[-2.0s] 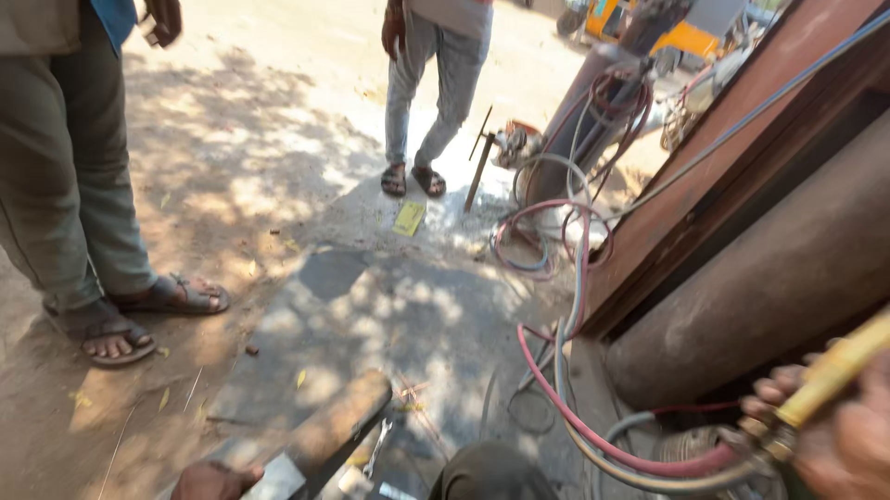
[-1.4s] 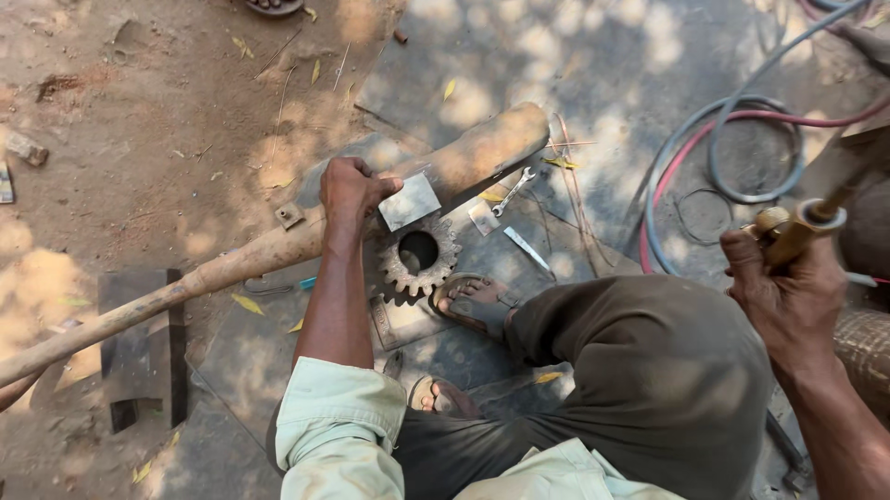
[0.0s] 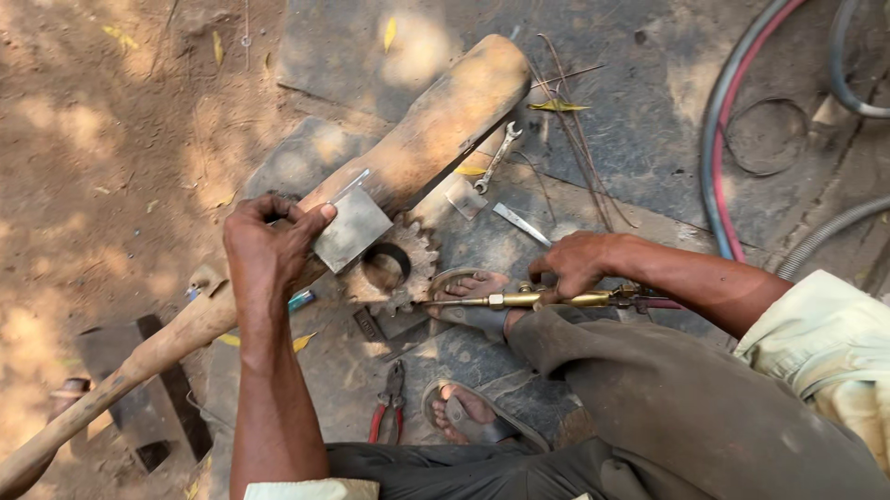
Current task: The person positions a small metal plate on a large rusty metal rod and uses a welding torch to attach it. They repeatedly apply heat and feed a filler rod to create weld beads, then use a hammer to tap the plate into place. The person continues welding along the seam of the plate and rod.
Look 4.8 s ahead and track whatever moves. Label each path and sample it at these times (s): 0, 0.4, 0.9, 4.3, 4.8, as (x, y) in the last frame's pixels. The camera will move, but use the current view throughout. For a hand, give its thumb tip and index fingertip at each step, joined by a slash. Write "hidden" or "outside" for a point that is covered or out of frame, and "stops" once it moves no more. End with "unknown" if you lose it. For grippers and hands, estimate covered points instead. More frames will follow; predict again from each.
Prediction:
brass gas welding torch: (526, 300) (542, 283) (542, 283) (531, 214) (527, 220)
thin copper filler rod: (577, 146) (592, 160) (637, 142) hidden hidden
right hand: (544, 301)/(534, 275) (574, 131)/(588, 128) (652, 79)/(653, 65) (520, 236)/(514, 226) (518, 234)/(510, 223)

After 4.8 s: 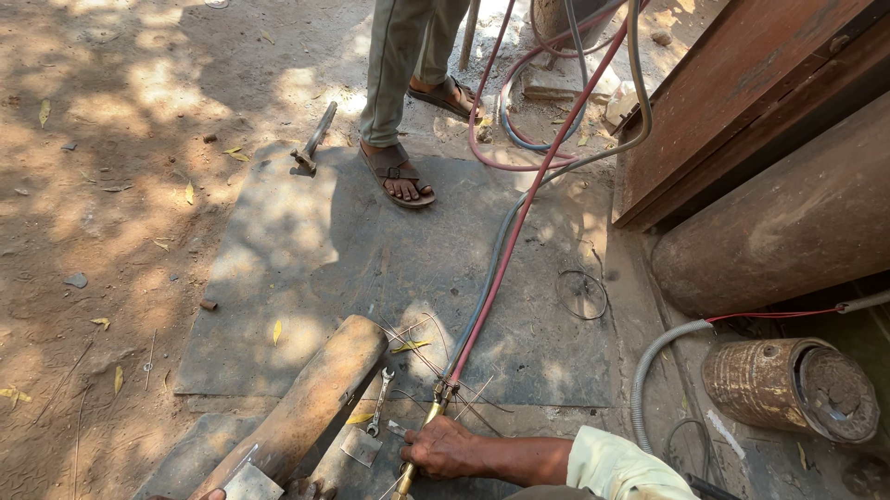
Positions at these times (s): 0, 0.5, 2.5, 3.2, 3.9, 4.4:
brass gas welding torch: (419, 447) (416, 479) outside stops
long rusty exhaust pipe: hidden (261, 461) hidden outside outside outside
heavy hammer with metal handle: hidden hidden outside outside (217, 481) (166, 477)
thin copper filler rod: hidden hidden (458, 497) (456, 466) stops
right hand: (416, 465)/(407, 456) (428, 476)/(421, 466) outside/(559, 484) (652, 485)/(660, 489) (237, 495)/(241, 476) (212, 496)/(213, 474)

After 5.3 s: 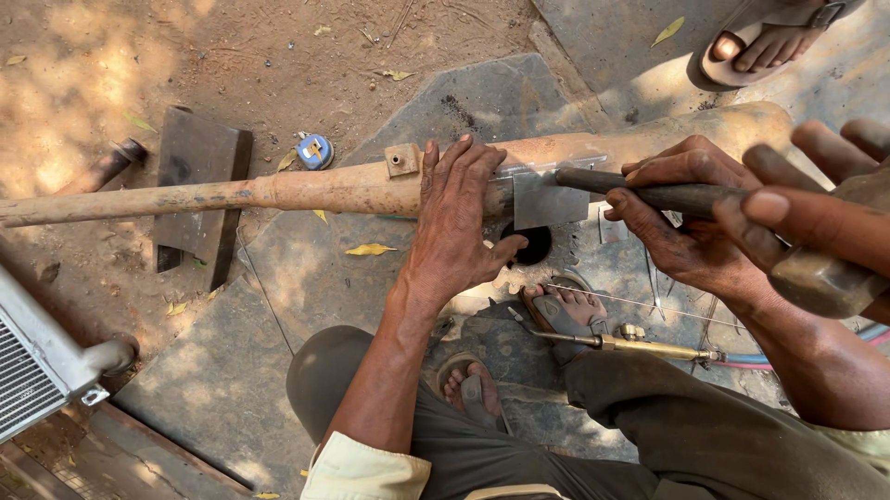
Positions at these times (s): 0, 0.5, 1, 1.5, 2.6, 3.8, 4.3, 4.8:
heavy hammer with metal handle: (716, 203) (730, 187) (694, 196) stops
left hand: (523, 247)/(502, 156) (487, 233)/(512, 168) (503, 241)/(509, 169) (521, 242)/(514, 177) stops
right hand: (614, 195)/(638, 183) (617, 213)/(636, 158) (576, 238)/(583, 169) (575, 236)/(583, 173) (569, 228)/(584, 170) (571, 231)/(582, 168) (570, 230)/(579, 170) (571, 235)/(587, 159)

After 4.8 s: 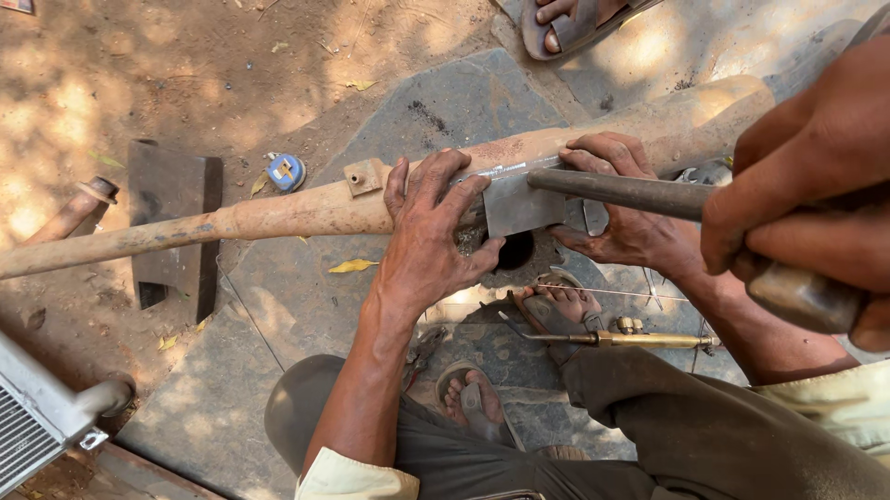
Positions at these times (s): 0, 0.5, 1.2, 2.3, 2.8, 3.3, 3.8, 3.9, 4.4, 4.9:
brass gas welding torch: (629, 339) (620, 334) (801, 343) (568, 474) (569, 486) outside outside (709, 489) (797, 406) (818, 355)
blue lighter: hidden hidden (338, 274) outside outside (381, 481) (415, 438) stops
thin copper filler rod: (612, 292) (612, 292) (612, 292) (612, 292) (612, 292) (612, 292) (587, 298) (590, 298) (526, 427) (405, 341)
left hand: (497, 252)/(483, 181) (354, 290)/(296, 219) (393, 241)/(394, 218) (296, 472)/(266, 449) (324, 438)/(308, 428) (422, 375)/(411, 356) (627, 317)/(624, 311) (634, 313)/(630, 307) (533, 434)/(544, 425) (422, 358)/(424, 350)
right hand: (553, 234)/(560, 155) (653, 344)/(642, 304) (813, 341)/(837, 328) (653, 362)/(697, 344) (638, 374)/(699, 367) (667, 376)/(716, 322) (715, 386)/(754, 341) (746, 362)/(799, 326) (808, 330)/(877, 283) (797, 311)/(848, 286)

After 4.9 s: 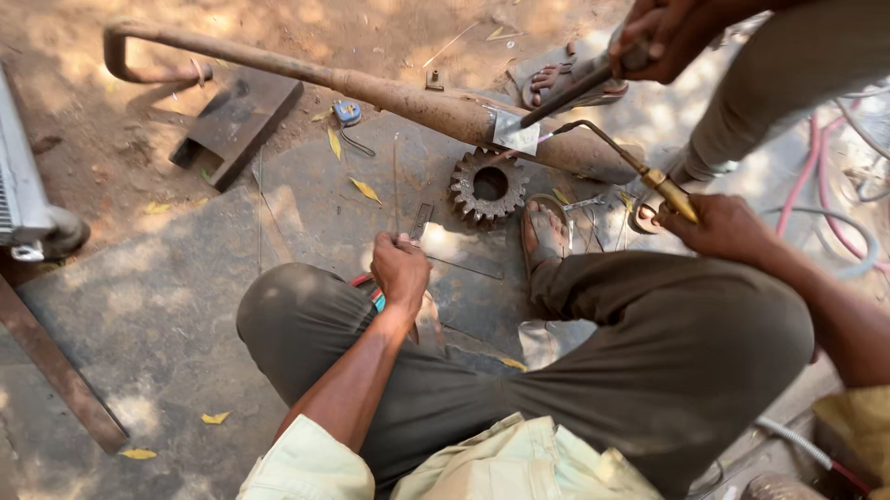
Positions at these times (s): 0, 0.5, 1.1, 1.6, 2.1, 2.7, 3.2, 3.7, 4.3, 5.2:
brass gas welding torch: (656, 181) (626, 199) (605, 190) stops
thin copper filler rod: (396, 229) (379, 162) (379, 90) (376, 113) (380, 111) stops
left hand: (413, 228)/(412, 233) (390, 167)/(390, 171) (408, 123)/(387, 117) (422, 138)/(409, 132) (428, 139)/(415, 133) (429, 139)/(418, 132) (430, 141)/(420, 133) (431, 142)/(421, 134) stops
right hand: (652, 216)/(678, 221) (634, 220)/(647, 209) (615, 210)/(640, 208) (612, 213)/(644, 219) (611, 204)/(623, 192) (612, 209)/(626, 194) (611, 205)/(624, 195) (614, 211)/(627, 194) (614, 213)/(628, 199) (610, 210)/(626, 202)

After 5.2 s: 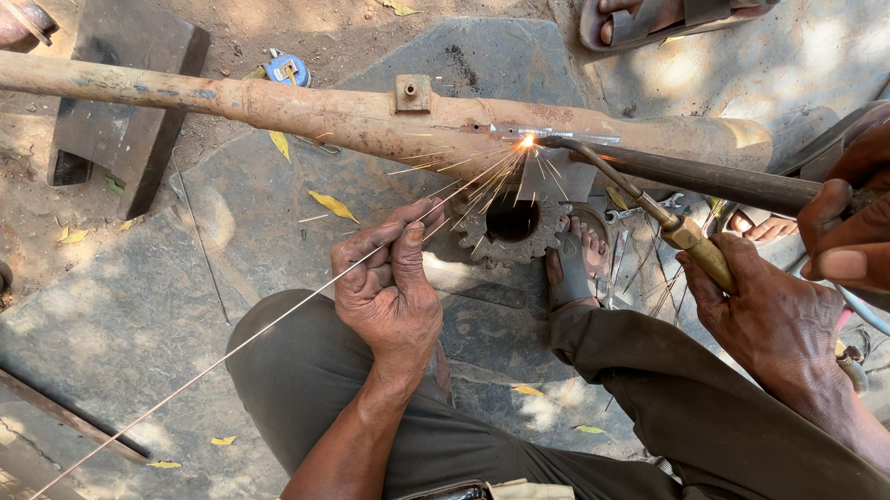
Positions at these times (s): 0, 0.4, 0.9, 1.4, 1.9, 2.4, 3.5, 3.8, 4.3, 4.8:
right hand: (686, 270)/(714, 250) (685, 268)/(712, 248) (683, 266)/(709, 249) (682, 267)/(708, 250) (681, 268)/(708, 250) (681, 267)/(709, 249) (680, 270)/(703, 253) (679, 272)/(703, 251) (676, 273)/(695, 254) (678, 272)/(695, 252)

